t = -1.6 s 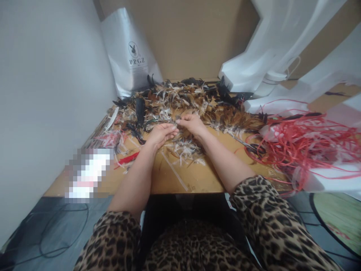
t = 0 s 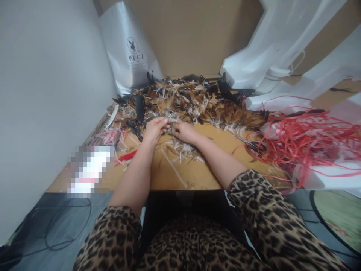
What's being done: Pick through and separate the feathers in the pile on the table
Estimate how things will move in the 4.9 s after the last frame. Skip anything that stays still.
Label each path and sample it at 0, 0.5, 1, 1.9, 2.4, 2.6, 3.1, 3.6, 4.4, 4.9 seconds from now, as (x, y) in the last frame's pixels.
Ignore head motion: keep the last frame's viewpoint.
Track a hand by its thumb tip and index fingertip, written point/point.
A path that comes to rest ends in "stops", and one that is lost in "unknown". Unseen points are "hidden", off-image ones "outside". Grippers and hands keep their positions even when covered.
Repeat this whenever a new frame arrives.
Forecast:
small bunch of brown and grey feathers: (171, 123) (172, 124) (175, 123) (176, 123) (177, 125) (178, 126) (176, 121) (178, 122) (176, 123) (175, 121)
left hand: (169, 120)/(169, 120) (171, 122)/(172, 123) (173, 123)/(172, 124) (174, 123)/(172, 124) (177, 129)/(177, 129) (177, 130)/(177, 130) (166, 120)/(167, 120) (177, 126)/(176, 127) (172, 123)/(171, 124) (176, 125)/(175, 125)
right hand: (174, 132)/(174, 133) (175, 129)/(175, 130) (176, 125)/(178, 126) (179, 127)/(181, 128) (178, 127)/(184, 128) (178, 127)/(183, 129) (183, 121)/(185, 122) (181, 122)/(184, 124) (180, 125)/(181, 124) (175, 120)/(177, 120)

